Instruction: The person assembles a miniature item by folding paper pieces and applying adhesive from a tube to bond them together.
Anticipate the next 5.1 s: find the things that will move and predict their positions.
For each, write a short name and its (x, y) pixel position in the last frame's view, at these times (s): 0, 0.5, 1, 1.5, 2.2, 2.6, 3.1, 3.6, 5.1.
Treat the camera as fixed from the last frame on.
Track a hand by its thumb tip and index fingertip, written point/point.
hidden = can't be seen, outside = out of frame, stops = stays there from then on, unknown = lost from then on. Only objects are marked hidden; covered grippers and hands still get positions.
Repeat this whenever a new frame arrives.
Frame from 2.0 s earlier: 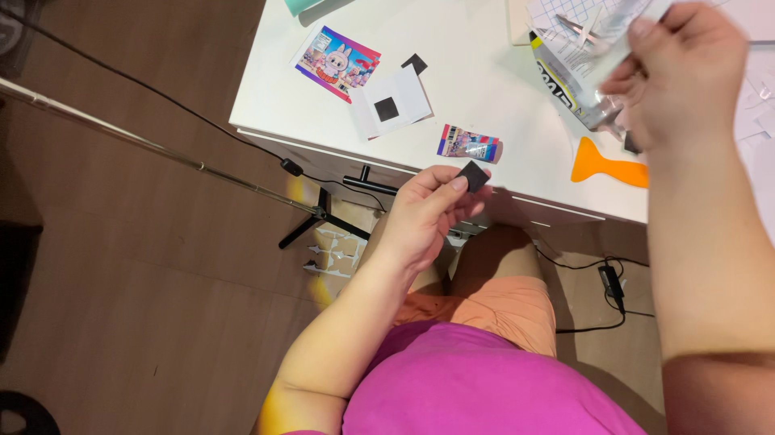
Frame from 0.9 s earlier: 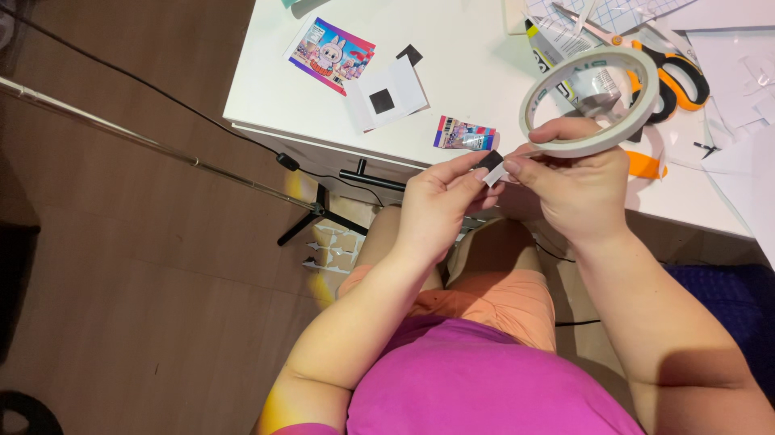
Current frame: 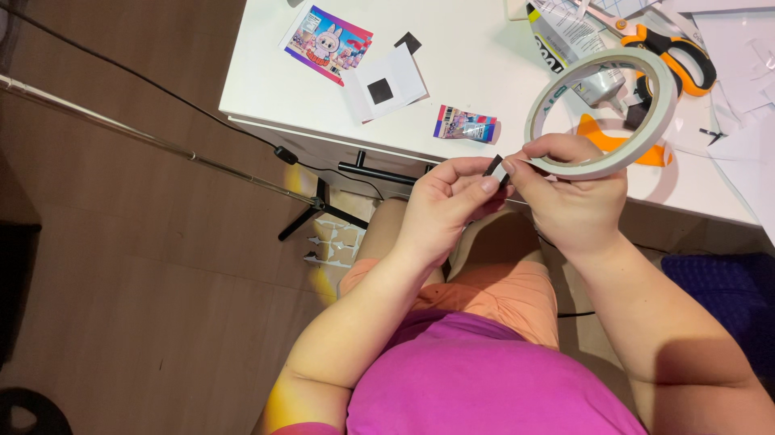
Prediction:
small black square piece: (498, 172) (484, 171) (497, 175) (408, 147) (444, 154) (474, 168) (483, 162) (486, 171) (501, 171)
white double-sided tape roll: (601, 112) (581, 114) (594, 118) (635, 91) (619, 27) stops
left hand: (493, 179)/(493, 164) (497, 175)/(491, 158) (492, 157)/(496, 160) (404, 130)/(415, 136) (446, 157)/(445, 158) (484, 174)/(486, 176) (466, 168)/(469, 166) (478, 180)/(483, 177) (493, 185)/(494, 180)
right hand: (509, 160)/(529, 149) (505, 159)/(529, 140) (503, 156)/(522, 147) (540, 115)/(571, 97) (512, 111)/(534, 90) (490, 158)/(484, 187) (500, 162)/(506, 156) (496, 181)/(491, 177) (507, 175)/(510, 184)

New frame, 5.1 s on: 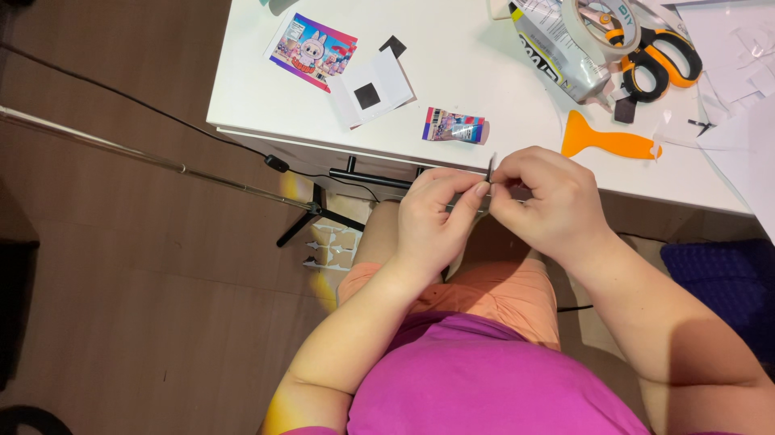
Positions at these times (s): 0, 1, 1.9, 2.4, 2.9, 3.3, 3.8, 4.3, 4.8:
small black square piece: (489, 170) (497, 167) (493, 173) (495, 181) (521, 168) (538, 144) (487, 164) (468, 160) hidden
miniature colorful paper pouch: (454, 126) (454, 126) (454, 126) (454, 126) (454, 126) (479, 128) (468, 147) (462, 151) (458, 147)
left hand: (482, 185)/(483, 180) (478, 178)/(482, 178) (476, 177)/(480, 182) (479, 182)/(480, 185) (482, 154)/(490, 120) (465, 147)/(475, 110) (472, 156)/(465, 128) (462, 161)/(458, 134) (467, 153)/(454, 132)
right hand: (496, 174)/(499, 182) (539, 154)/(530, 137) (536, 166)/(498, 153) (517, 181)/(511, 173) (534, 174)/(537, 167) (549, 152)/(552, 149) (505, 164)/(509, 173) (472, 166)/(471, 160) (462, 163)/(474, 155)

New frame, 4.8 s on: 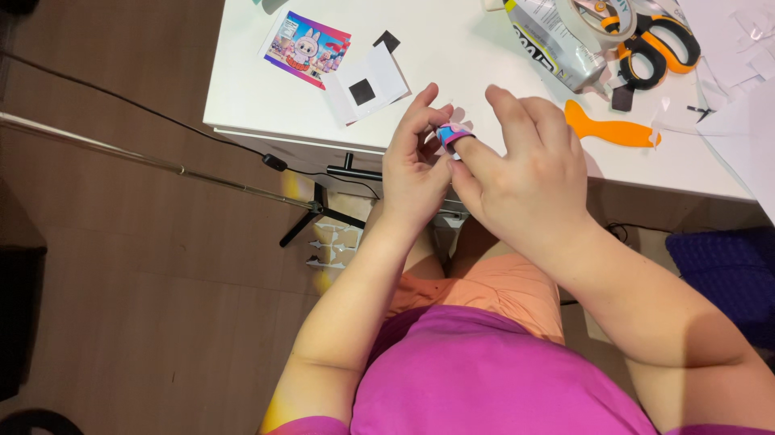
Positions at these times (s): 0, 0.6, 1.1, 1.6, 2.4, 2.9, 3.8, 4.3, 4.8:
miniature colorful paper pouch: (452, 135) (460, 133) (457, 132) (453, 131) (476, 129) (486, 149) (481, 158) (496, 186) (491, 197)
left hand: (462, 143)/(449, 122) (459, 145)/(449, 123) (450, 147)/(443, 121) (445, 144)/(441, 119) (452, 148)/(440, 118) (464, 160)/(459, 155) (457, 164)/(457, 156) (465, 187)/(470, 175) (468, 201)/(467, 196)
right hand: (457, 153)/(469, 144) (447, 167)/(463, 154) (458, 157)/(460, 141) (455, 159)/(460, 138) (473, 153)/(470, 137) (481, 175)/(472, 148) (477, 183)/(473, 165) (497, 201)/(516, 202) (484, 214)/(476, 200)

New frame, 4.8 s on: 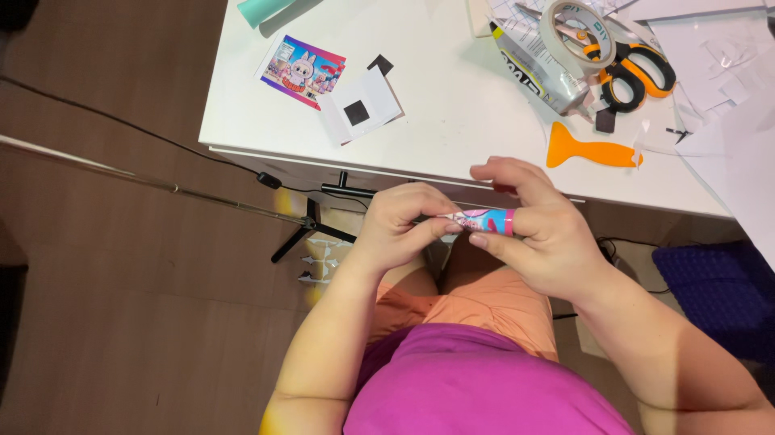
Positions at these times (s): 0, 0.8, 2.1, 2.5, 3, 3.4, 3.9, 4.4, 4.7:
small black square piece: hidden hidden hidden (434, 188) (421, 199) (436, 186) (451, 193) hidden hidden
miniature colorful paper pouch: (481, 221) (483, 158) (488, 170) (433, 188) (423, 199) (437, 187) (452, 197) (440, 196) (433, 195)
large silver glue tube: (539, 65) (539, 65) (539, 65) (539, 65) (530, 22) (621, 12) (608, 188) (597, 210) (596, 222)
left hand: (459, 222)/(458, 217) (457, 182)/(454, 164) (471, 197)/(460, 146) (437, 206)/(438, 166) (445, 209)/(431, 175) (453, 208)/(446, 169) (466, 209)/(457, 173) (453, 199)/(444, 172) (428, 192)/(429, 170)
right hand: (475, 234)/(466, 220) (483, 166)/(483, 159) (478, 182)/(488, 189) (500, 84)/(506, 68) (519, 55)/(567, 31) (629, 4)/outside (583, 207)/(635, 144) (556, 213)/(642, 176) (551, 214)/(618, 189)

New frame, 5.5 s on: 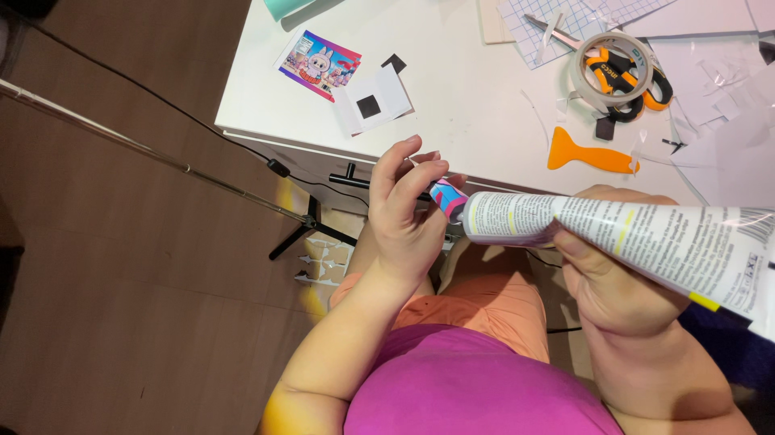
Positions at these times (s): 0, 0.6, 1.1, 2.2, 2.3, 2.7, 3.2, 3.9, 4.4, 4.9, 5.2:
miniature colorful paper pouch: (448, 199) (472, 194) (491, 211) (496, 221) (496, 220) (495, 213) (489, 207) (486, 205) (492, 204) (490, 200) (490, 196)
large silver glue tube: (612, 236) (620, 194) (630, 191) (641, 203) (644, 202) (644, 198) (624, 206) (628, 221) (641, 223) (640, 221) (637, 215)
left hand: (451, 182)/(443, 169) (455, 186)/(459, 165) (488, 213)/(491, 188) (487, 212)/(494, 195) (489, 211)/(495, 194) (484, 207)/(492, 187) (478, 197)/(481, 180) (476, 195)/(477, 177) (463, 198)/(482, 177) (460, 195)/(480, 176) (464, 193)/(477, 172)
right hand: (557, 222)/(560, 221) (600, 208)/(625, 180) (669, 213)/(640, 177) (600, 209)/(618, 193) (606, 207)/(618, 190) (594, 199)/(616, 182) (583, 257)/(653, 187) (571, 255)/(636, 204) (558, 231)/(608, 214) (555, 216)/(601, 220) (555, 205)/(597, 210)

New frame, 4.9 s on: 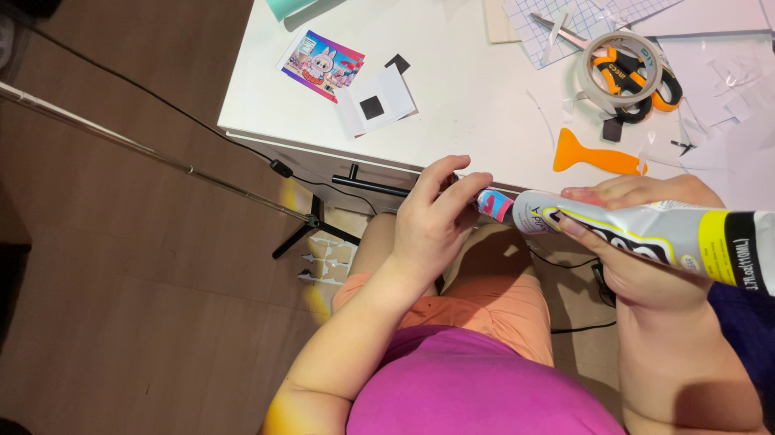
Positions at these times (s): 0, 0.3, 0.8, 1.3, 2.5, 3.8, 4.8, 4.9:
miniature colorful paper pouch: (494, 203) (494, 199) (490, 193) (487, 191) (478, 184) (460, 174) (468, 180) (473, 180)
large silver glue tube: (648, 234) (648, 228) (644, 211) (639, 201) (623, 160) (617, 193) (640, 206) (647, 199)
left hand: (463, 198)/(483, 180) (467, 196)/(481, 175) (473, 202)/(481, 172) (481, 205)/(480, 173) (493, 204)/(482, 171) (488, 179)/(472, 154) (481, 161)/(465, 155) (482, 162)/(468, 155)
right hand: (560, 221)/(607, 225) (560, 209)/(603, 215) (558, 193)/(582, 191) (553, 182)/(593, 185) (534, 148)/(570, 150) (516, 166)/(546, 180) (539, 173)/(567, 186) (546, 167)/(577, 180)

